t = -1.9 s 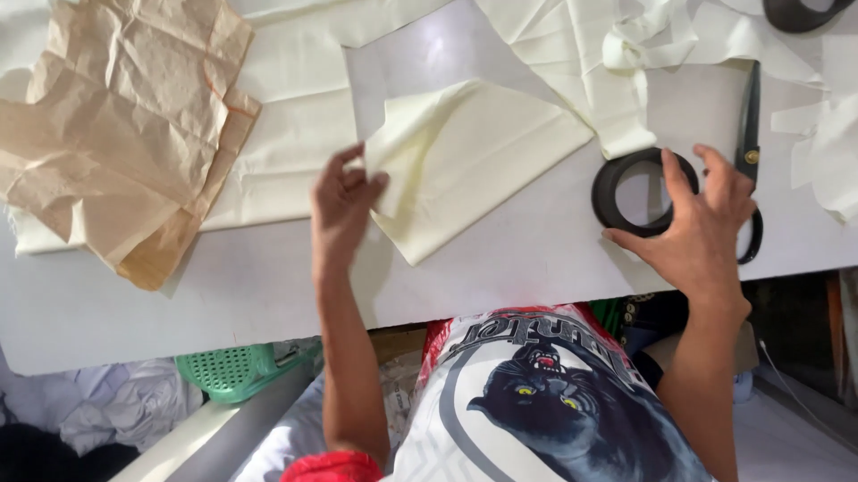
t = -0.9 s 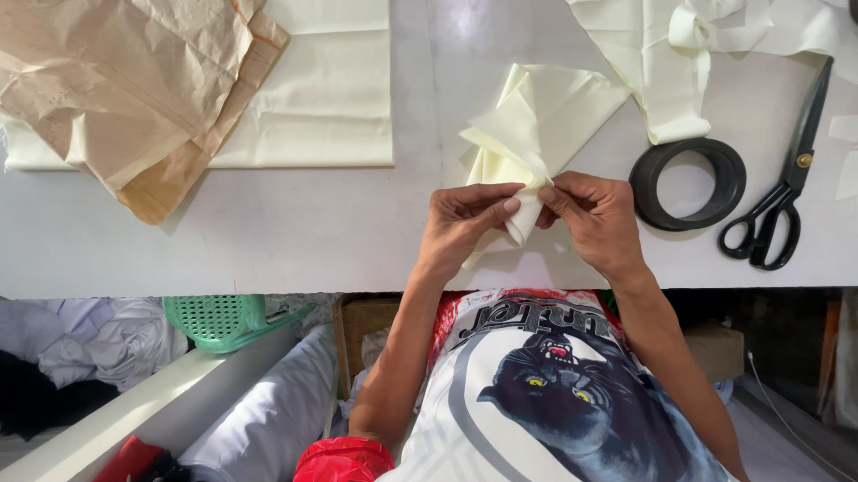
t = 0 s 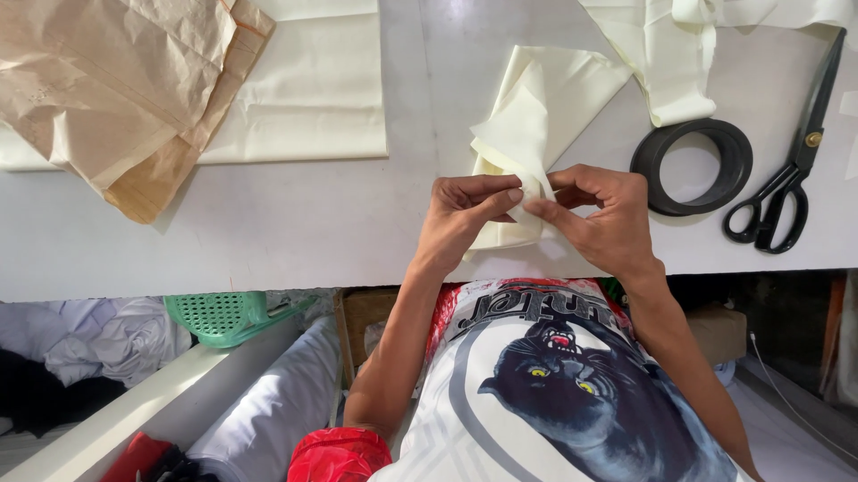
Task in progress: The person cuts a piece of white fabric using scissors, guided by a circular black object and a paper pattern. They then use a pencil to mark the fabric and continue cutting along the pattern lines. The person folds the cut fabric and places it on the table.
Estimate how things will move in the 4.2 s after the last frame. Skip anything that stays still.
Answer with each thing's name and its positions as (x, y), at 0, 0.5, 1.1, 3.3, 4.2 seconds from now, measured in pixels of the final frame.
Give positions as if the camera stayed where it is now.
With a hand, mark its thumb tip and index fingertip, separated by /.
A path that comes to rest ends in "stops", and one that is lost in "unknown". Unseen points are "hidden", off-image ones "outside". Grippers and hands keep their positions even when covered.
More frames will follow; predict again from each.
cut white fabric panel: (539, 134) (540, 160) (435, 168) (434, 185) (389, 196)
yellow pencil: hidden hidden hidden (821, 209) (472, 270)
left hand: (519, 195)/(523, 179) (448, 162)/(445, 140) (267, 267)/(259, 257) (438, 218)/(422, 184) (390, 299)/(393, 292)
right hand: (529, 195)/(538, 193) (612, 166)/(613, 168) (596, 205)/(618, 230) outside/(854, 166) (434, 257)/(424, 241)

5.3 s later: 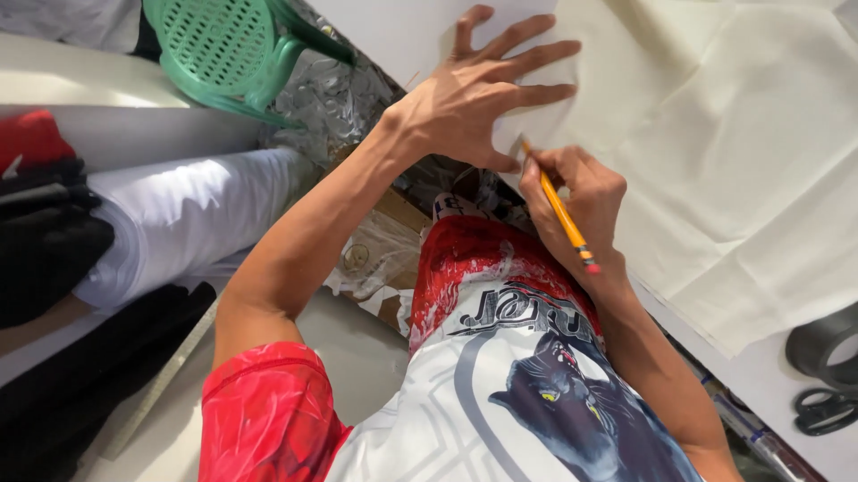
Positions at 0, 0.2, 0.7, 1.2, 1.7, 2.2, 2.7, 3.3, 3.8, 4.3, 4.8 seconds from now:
cut white fabric panel: (704, 154) (697, 146) (694, 137) (700, 141) (756, 187) (743, 182) (749, 170) (709, 165) (711, 139) (661, 122) (630, 117)
yellow pencil: (559, 206) (590, 186) (673, 208) (820, 241) (803, 310) (672, 251) (836, 337) (773, 335) (762, 179) (765, 218) (733, 174)
left hand: (517, 153)/(573, 92) (502, 169)/(570, 92) (497, 176)/(577, 85) (538, 130)/(534, 120) (623, 187)/(660, 157) (608, 195)/(661, 151) (636, 203)/(660, 142) (524, 128)/(482, 102) (571, 159)/(559, 141) (574, 141)/(540, 142) (527, 148)/(508, 144)
right hand: (535, 162)/(535, 174) (535, 145)/(532, 144) (601, 167)/(600, 162) (836, 192)/(758, 182) (857, 279)/(775, 248) (665, 215)/(656, 211) (821, 313)/(801, 281) (765, 329)/(761, 345) (801, 218)/(833, 247) (754, 216)/(757, 224) (728, 173)/(729, 192)

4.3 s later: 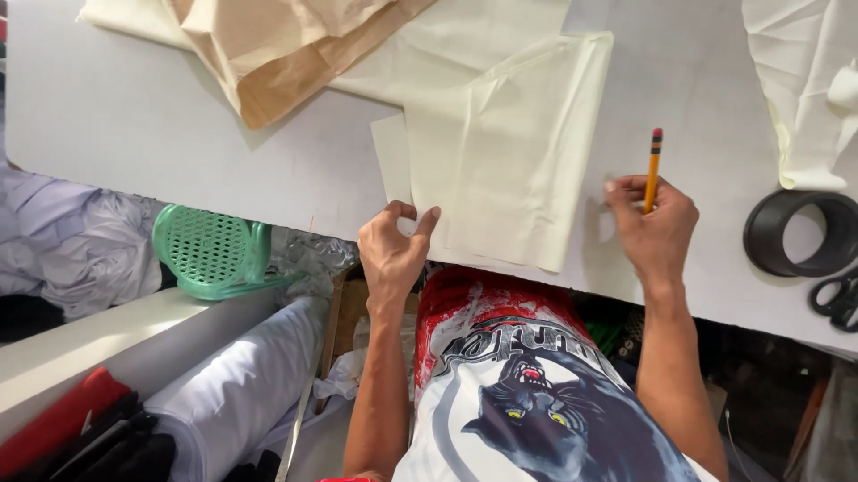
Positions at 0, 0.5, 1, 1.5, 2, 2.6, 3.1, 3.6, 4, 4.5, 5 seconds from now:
cut white fabric panel: (496, 161) (478, 167) (510, 168) (457, 173) (529, 182) (671, 183) (673, 181) (669, 172) stops
yellow pencil: (653, 171) (603, 154) (601, 124) (515, 187) (681, 179) outside outside stops
black tailor's scissors: (838, 297) (838, 297) (838, 297) (838, 297) (838, 297) (838, 297) (838, 297) outside outside outside outside
long white fabric offcut: hidden hidden hidden hidden hidden hidden (798, 57) (798, 57) (783, 27) (782, 31) (786, 16)
left hand: (435, 210)/(418, 220) (406, 232)/(394, 235) (442, 233)/(427, 219) (428, 215)/(409, 210) (551, 190)/(536, 148) (651, 229)/(624, 191) (649, 227)/(616, 201) (611, 147)/(598, 136) outside outside outside
right hand: (608, 186)/(616, 191) (566, 168)/(582, 178) (569, 144)/(583, 147) (505, 206)/(510, 184) (719, 214)/(722, 197) outside outside (834, 276)/outside (835, 282)/outside (829, 290)/outside (843, 294)/outside

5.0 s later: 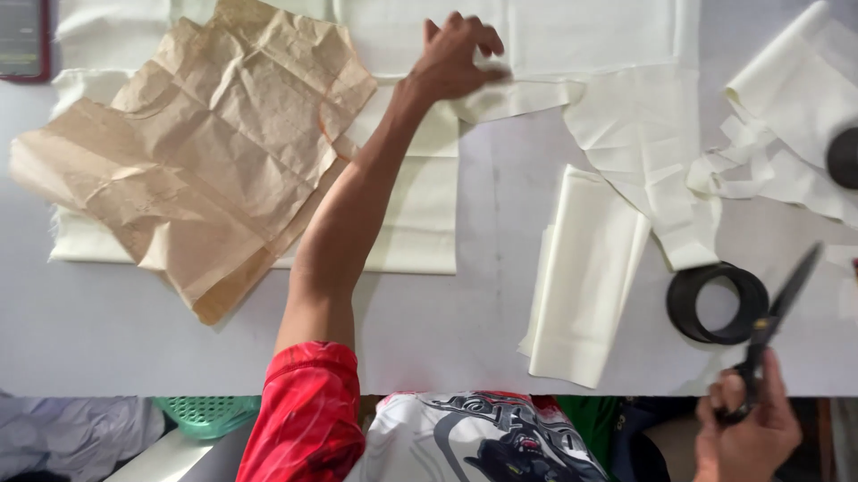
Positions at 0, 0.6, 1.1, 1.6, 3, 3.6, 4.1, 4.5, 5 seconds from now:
black tailor's scissors: (764, 328) (493, 213) (485, 206) (461, 170) (529, 296) (763, 400) (840, 354) outside (789, 103)
long white fabric offcut: (637, 141) (606, 133) (606, 130) (605, 128) (614, 124) (588, 196) (696, 344) (703, 300) (664, 232)
left hand: (508, 78)/(498, 59) (484, 68)/(504, 57) (483, 67)/(509, 58) (492, 61)/(510, 57) (508, 21)/(528, 31) (463, 269)/(450, 247) outside (746, 329)/(735, 310) (662, 273)/(667, 249)
right hand: (756, 378)/(768, 352) (494, 256)/(500, 221) (480, 252)/(492, 214) (441, 217)/(465, 184) (527, 370)/(545, 320) (717, 434)/(763, 428) (821, 399)/outside outside outside/(820, 101)

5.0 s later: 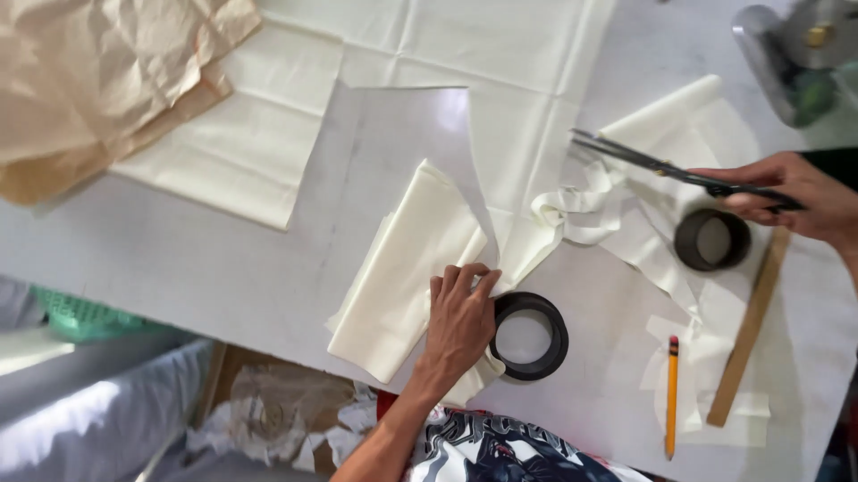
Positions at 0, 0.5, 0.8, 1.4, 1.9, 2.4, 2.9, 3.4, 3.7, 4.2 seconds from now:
black tailor's scissors: (670, 170) (654, 130) (657, 134) (643, 125) (629, 123) (598, 116) (575, 115) (565, 112) (624, 193) (619, 301)
long white fabric offcut: (516, 261) (516, 249) (516, 247) (514, 237) (513, 235) (511, 232) (510, 230) (510, 227) (485, 256) (465, 315)
left hand: (483, 295)/(495, 274) (463, 295)/(510, 263) (472, 293)/(515, 273) (473, 292)/(510, 277) (483, 291)/(509, 279) (476, 290)/(509, 281) (466, 294)/(506, 281) (477, 301)/(507, 283) (463, 353)/(507, 332) (377, 402)/(330, 429)
right hand: (729, 206)/(693, 175) (719, 160)/(681, 128) (719, 163)/(680, 132) (707, 152)/(663, 125) (685, 149)/(646, 120) (660, 141)/(619, 115) (630, 142)/(593, 115) (616, 146)/(585, 116) (653, 262)/(647, 209) (601, 359)/(620, 332)

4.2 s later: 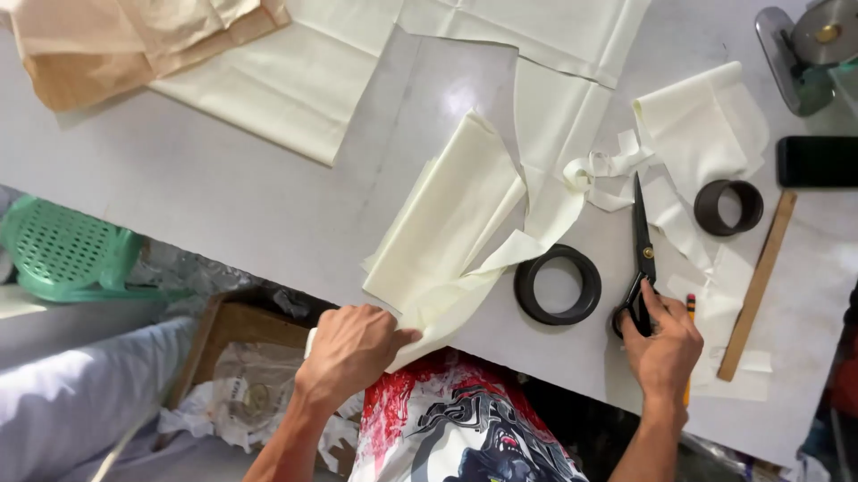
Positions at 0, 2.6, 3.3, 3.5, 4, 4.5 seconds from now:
cut white fabric panel: (446, 214) outside hidden hidden hidden hidden
long white fabric offcut: (516, 248) (453, 220) (427, 227) (472, 292) (397, 268) (359, 250)
left hand: (421, 332)/(378, 351) (431, 221)/(435, 217) (535, 291)/(556, 255) (597, 372)/(635, 348) (220, 218)/(204, 231) (452, 327)/(461, 236)
right hand: (626, 311)/(646, 284) outside (571, 362)/(568, 351) (500, 396)/(499, 383) (578, 327)/(572, 318) (487, 297)/(505, 314)

